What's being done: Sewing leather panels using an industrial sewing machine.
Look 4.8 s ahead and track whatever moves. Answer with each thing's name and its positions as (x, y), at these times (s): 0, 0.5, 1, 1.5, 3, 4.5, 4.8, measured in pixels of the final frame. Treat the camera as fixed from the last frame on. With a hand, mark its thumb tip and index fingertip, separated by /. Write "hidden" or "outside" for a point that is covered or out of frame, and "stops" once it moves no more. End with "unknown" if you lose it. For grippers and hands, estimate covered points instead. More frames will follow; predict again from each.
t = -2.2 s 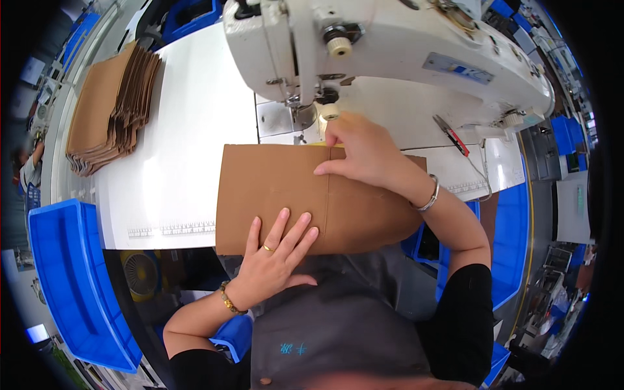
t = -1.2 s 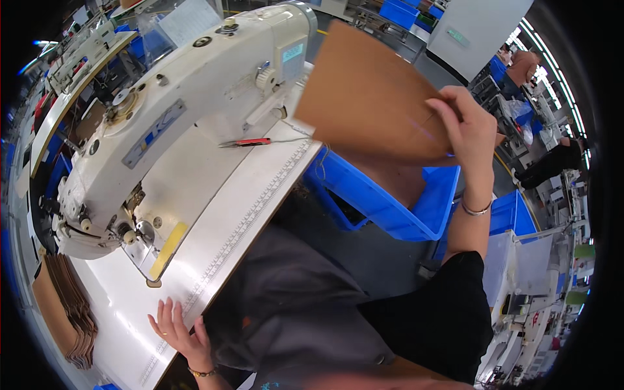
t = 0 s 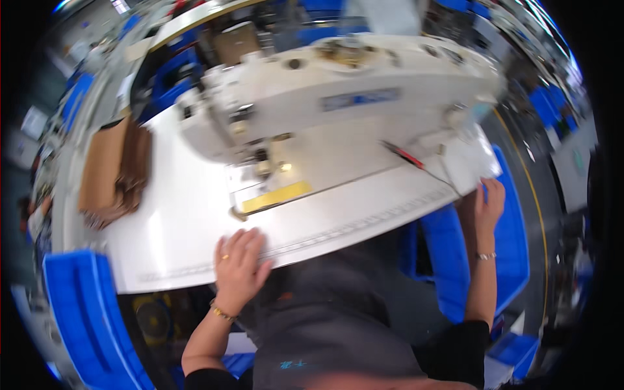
brown leather panel: (101, 168) (101, 168) (102, 164) (104, 164) (263, 185) (264, 177) (260, 177)
left hand: (269, 260)/(259, 236) (131, 190)/(127, 188) (119, 167)/(118, 170) (115, 168)/(115, 168) (277, 239)/(268, 200) (257, 189)/(258, 180) (257, 189)/(257, 178)
right hand: (478, 186)/(481, 180) (335, 213)/(323, 210) (336, 209)/(324, 203) (335, 211)/(323, 205) (362, 161)/(346, 153) (285, 166)/(287, 166) (282, 180)/(281, 175)

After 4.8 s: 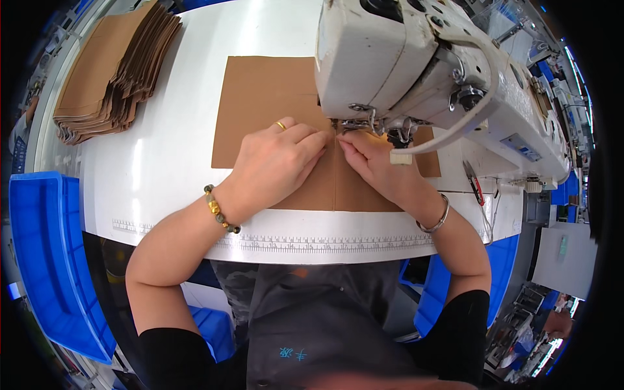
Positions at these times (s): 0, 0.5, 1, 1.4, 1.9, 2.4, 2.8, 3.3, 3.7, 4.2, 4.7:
brown leather panel: (331, 138) (331, 138) (335, 137) (332, 135) (331, 129) (330, 127) (332, 126) (332, 125) (333, 133) (331, 137) (332, 139)
left hand: (317, 149)/(322, 137) (307, 143)/(317, 135) (326, 186)/(328, 144) (334, 193)/(329, 136) (340, 186)/(333, 133) (343, 187)/(333, 133) (344, 186)/(334, 133) (341, 186)/(333, 133) (331, 167)/(330, 127) (316, 127)/(313, 123) (312, 108)/(310, 99)
right hand: (346, 149)/(347, 141) (354, 174)/(349, 157) (352, 180)/(348, 154) (380, 186)/(382, 161) (575, 160)/(572, 159) (576, 167)/(570, 162) (573, 174)/(567, 164) (570, 178)/(565, 164) (528, 186)/(530, 182) (364, 143)/(345, 129) (355, 137)/(344, 130)

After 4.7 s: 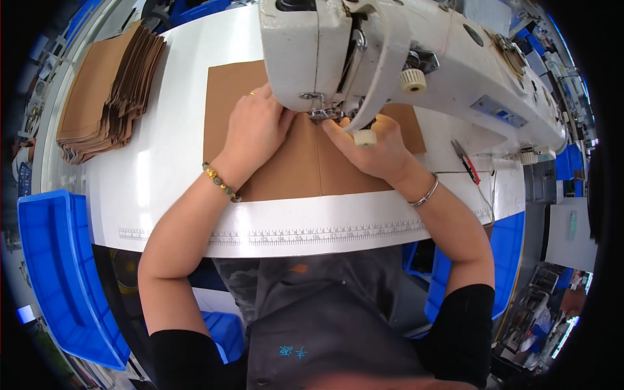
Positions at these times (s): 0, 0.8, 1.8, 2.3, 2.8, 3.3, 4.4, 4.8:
left hand: (292, 107)/(290, 99) (303, 154)/(294, 116) (306, 154)/(295, 115) (309, 150)/(297, 106) (307, 150)/(295, 109) (306, 165)/(307, 131) (309, 171)/(308, 130) (309, 171)/(306, 129)
right hand: (338, 131)/(325, 125) (327, 164)/(320, 153) (331, 163)/(322, 151) (331, 163)/(321, 147) (331, 162)/(322, 148) (331, 163)/(325, 152) (329, 165)/(321, 151) (335, 150)/(337, 140)

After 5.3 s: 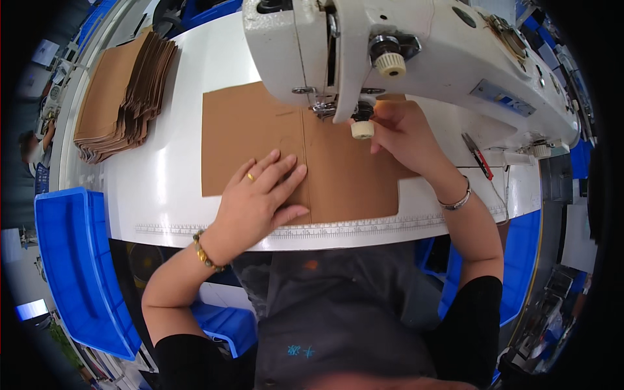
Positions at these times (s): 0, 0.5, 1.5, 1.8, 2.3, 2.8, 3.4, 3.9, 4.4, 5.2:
brown leather panel: (304, 156) (306, 217) (352, 241) (548, 283) (533, 295) (492, 254) (503, 256) stops
brown leather panel: (107, 88) (107, 88) (107, 88) (107, 88) (107, 88) (107, 88) (107, 88) (107, 88) (89, 97) (223, 160)
left hand: (301, 214)/(303, 169) (293, 279)/(301, 249) (307, 300)/(323, 285) (309, 294)/(312, 265) (282, 223)/(278, 193) unknown
right hand: (357, 121)/(354, 126) (334, 149)/(350, 130) (432, 253)/(435, 246) (556, 313)/(553, 307) (552, 267)/(549, 274) (502, 280)/(497, 284) (515, 228)/(528, 221) (357, 202)/(365, 177) (356, 205)/(361, 180) (328, 164)/(312, 144)

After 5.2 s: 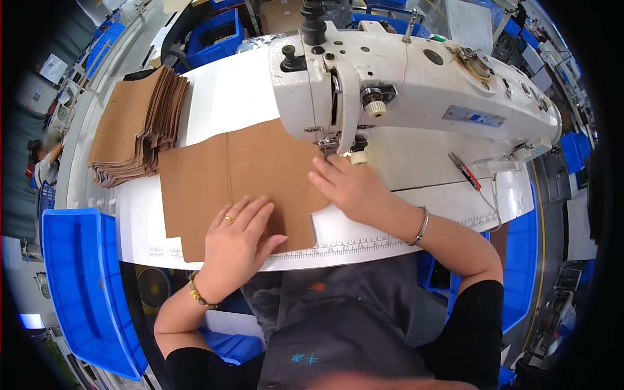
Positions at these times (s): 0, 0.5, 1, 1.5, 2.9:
brown leather panel: (239, 190) (320, 168) (322, 163) (323, 162) (323, 156)
left hand: (281, 238)/(273, 212) (319, 235)/(318, 190) (328, 225)/(323, 181) (327, 199)/(323, 169) (337, 209)/(326, 159)
right hand: (331, 192)/(317, 175) (420, 163)/(404, 148) (375, 162)/(367, 151) (336, 170)/(339, 163) (522, 132)/(515, 122)

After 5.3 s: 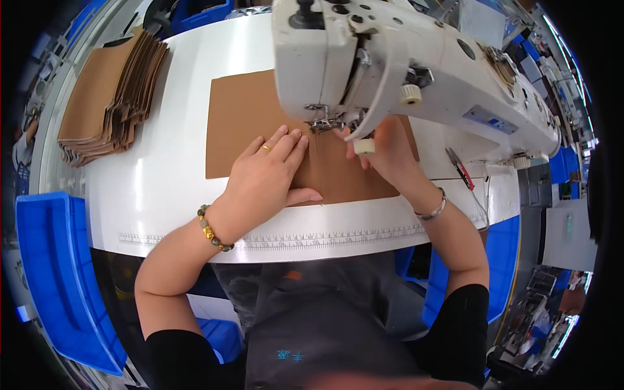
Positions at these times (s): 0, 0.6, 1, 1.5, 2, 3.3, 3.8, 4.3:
left hand: (317, 197)/(304, 138) (313, 197)/(300, 139) (312, 195)/(299, 137) (312, 193)/(298, 133) (311, 191)/(304, 128) (314, 186)/(301, 127) stops
right hand: (354, 138)/(347, 137) (333, 167)/(334, 165) (332, 170)/(323, 166) (331, 167)/(320, 161) (331, 165)/(320, 156) (331, 163)/(318, 146) (331, 161)/(318, 146) (342, 153)/(334, 147)

